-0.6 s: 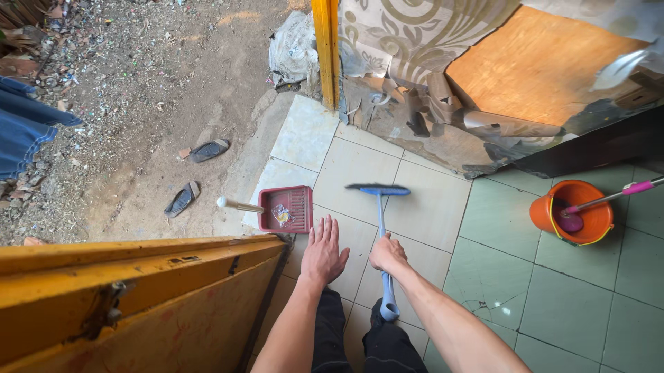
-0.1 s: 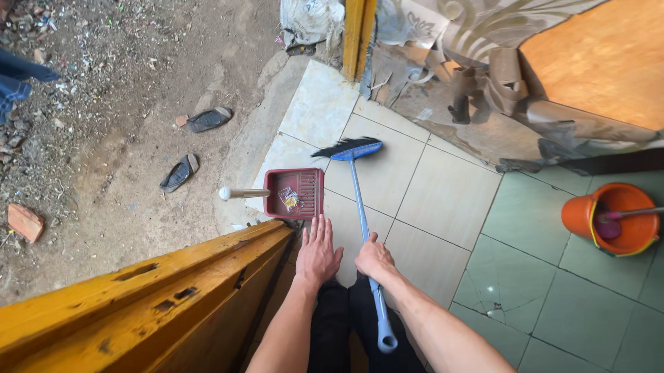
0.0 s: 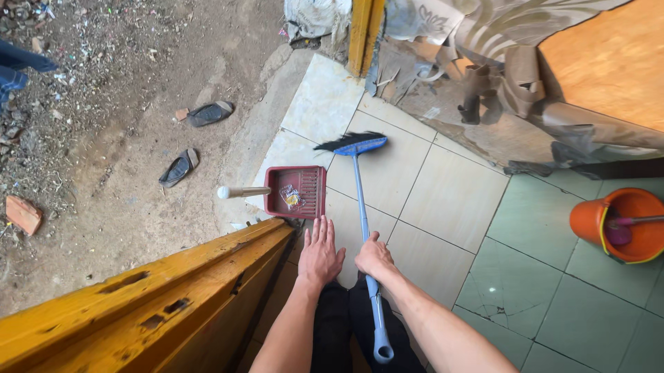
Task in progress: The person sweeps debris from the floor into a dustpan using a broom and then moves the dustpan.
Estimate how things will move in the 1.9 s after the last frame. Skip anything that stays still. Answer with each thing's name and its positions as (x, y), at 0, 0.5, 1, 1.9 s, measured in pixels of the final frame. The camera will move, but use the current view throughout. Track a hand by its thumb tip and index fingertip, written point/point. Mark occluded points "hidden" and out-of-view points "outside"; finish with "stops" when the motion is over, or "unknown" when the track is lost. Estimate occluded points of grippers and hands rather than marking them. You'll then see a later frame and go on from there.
blue broom with black bristles: (363, 214) (357, 189) (351, 167) (338, 176)
left hand: (344, 249)/(327, 219) (334, 221)/(320, 196) (325, 184)/(315, 161) (324, 196)/(314, 172)
right hand: (363, 259)/(382, 234) (350, 209)/(372, 200) (347, 183)/(357, 176) (338, 184)/(338, 192)

